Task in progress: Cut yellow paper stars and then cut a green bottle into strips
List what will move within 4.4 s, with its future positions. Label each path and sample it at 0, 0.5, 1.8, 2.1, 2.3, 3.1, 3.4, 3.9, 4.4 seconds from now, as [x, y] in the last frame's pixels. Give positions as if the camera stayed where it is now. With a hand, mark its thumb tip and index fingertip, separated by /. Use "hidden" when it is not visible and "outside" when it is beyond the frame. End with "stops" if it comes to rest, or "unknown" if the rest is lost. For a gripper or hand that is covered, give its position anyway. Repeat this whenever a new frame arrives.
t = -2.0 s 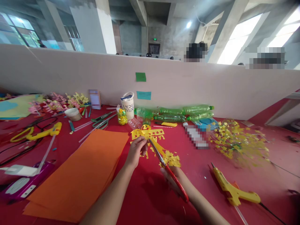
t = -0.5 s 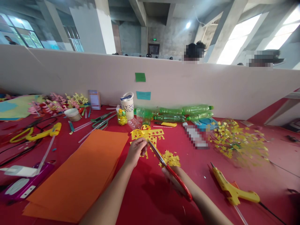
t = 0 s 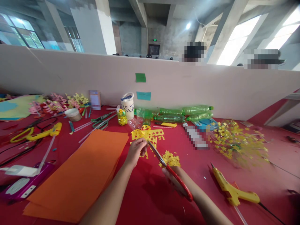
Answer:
red-handled scissors: [167, 166] [167, 166] [167, 166] [166, 165] [176, 156] [191, 149] [187, 151] [180, 154] [177, 154]
yellow paper strip with cut ends: [155, 151] [154, 149] [161, 143] [159, 145] [154, 147] [174, 149] [167, 152] [164, 154] [158, 153]
left hand: [146, 141]/[146, 147] [146, 141]/[146, 144] [148, 143]/[149, 146] [148, 143]/[148, 145] [146, 143]/[145, 144] [163, 162]/[163, 165] [164, 162]/[162, 158] [160, 152]/[159, 156] [165, 157]/[162, 168]
right hand: [160, 169]/[169, 182] [161, 167]/[169, 184] [161, 166]/[169, 183] [161, 167]/[168, 180] [169, 157]/[170, 166] [179, 152]/[180, 156] [175, 155]/[176, 159] [171, 161]/[173, 163] [169, 161]/[172, 164]

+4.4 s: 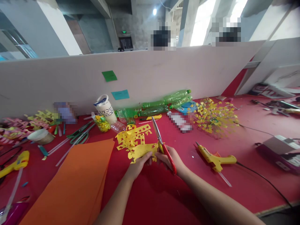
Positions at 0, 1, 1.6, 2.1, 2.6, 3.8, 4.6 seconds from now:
red-handled scissors: [162, 145] [154, 162] [153, 160] [153, 160] [153, 160] [158, 156] [155, 159]
yellow paper strip with cut ends: [142, 151] [119, 147] [120, 148] [120, 147] [120, 147] [131, 149] [131, 153]
left hand: [151, 152]/[151, 163] [129, 142]/[130, 145] [130, 143]/[132, 147] [130, 143]/[133, 149] [130, 143]/[132, 149] [134, 143]/[133, 141] [132, 143]/[131, 143]
right hand: [156, 154]/[159, 156] [148, 171]/[163, 170] [148, 170]/[160, 173] [148, 166]/[159, 172] [148, 167]/[161, 171] [153, 163]/[166, 165] [150, 163]/[159, 174]

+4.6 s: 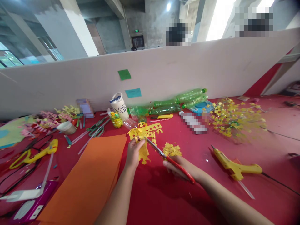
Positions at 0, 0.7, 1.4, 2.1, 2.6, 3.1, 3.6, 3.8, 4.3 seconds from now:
yellow paper strip with cut ends: [143, 149] [145, 150] [144, 151] [149, 142] [139, 143] [133, 142] [132, 141] [133, 139] [132, 138]
left hand: [144, 140]/[143, 140] [146, 140]/[144, 141] [145, 140]/[144, 141] [160, 151]/[159, 152] [147, 140]/[152, 146] [141, 137]/[145, 145] [140, 138]/[143, 144] [141, 139]/[144, 146] [141, 139]/[143, 147]
right hand: [162, 161]/[171, 173] [161, 159]/[169, 173] [161, 160]/[172, 172] [169, 153]/[170, 170] [160, 159]/[170, 168] [160, 161]/[171, 170] [161, 161]/[172, 171] stops

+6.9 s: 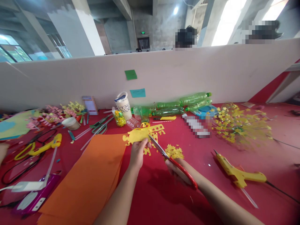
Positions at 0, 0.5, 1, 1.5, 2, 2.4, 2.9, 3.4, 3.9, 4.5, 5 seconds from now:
yellow paper strip with cut ends: [137, 136] [141, 129] [145, 128] [146, 130] [146, 130] [146, 130] [147, 131] [148, 131] [147, 131] stops

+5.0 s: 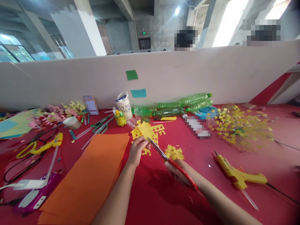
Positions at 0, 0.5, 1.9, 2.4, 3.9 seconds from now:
yellow paper strip with cut ends: [146, 131] [148, 129] [154, 140] [156, 144] [157, 147]

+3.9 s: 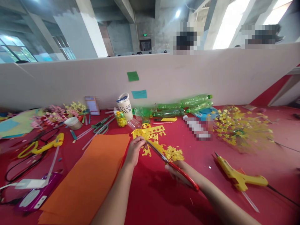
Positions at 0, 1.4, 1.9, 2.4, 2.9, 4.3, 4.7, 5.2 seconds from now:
red-handled scissors: [169, 162] [169, 161] [168, 162] [177, 152] [177, 152] [174, 154] [170, 162] [169, 162]
yellow paper strip with cut ends: [157, 148] [156, 133] [156, 133] [167, 172] stops
small yellow paper star: hidden hidden [147, 140] [152, 147] [157, 154] [158, 145] [147, 139] [147, 140]
left hand: [145, 141]/[146, 144] [149, 142]/[149, 146] [148, 141]/[149, 143] [150, 158]/[147, 160] [158, 159]/[155, 161] [157, 146]/[156, 149] [147, 141]/[146, 143] [147, 141]/[146, 143]
right hand: [163, 166]/[175, 179] [164, 163]/[173, 178] [161, 164]/[172, 177] [171, 153]/[176, 165] [168, 158]/[175, 164] [165, 161]/[175, 165] [164, 167]/[173, 177] [164, 167]/[172, 177]

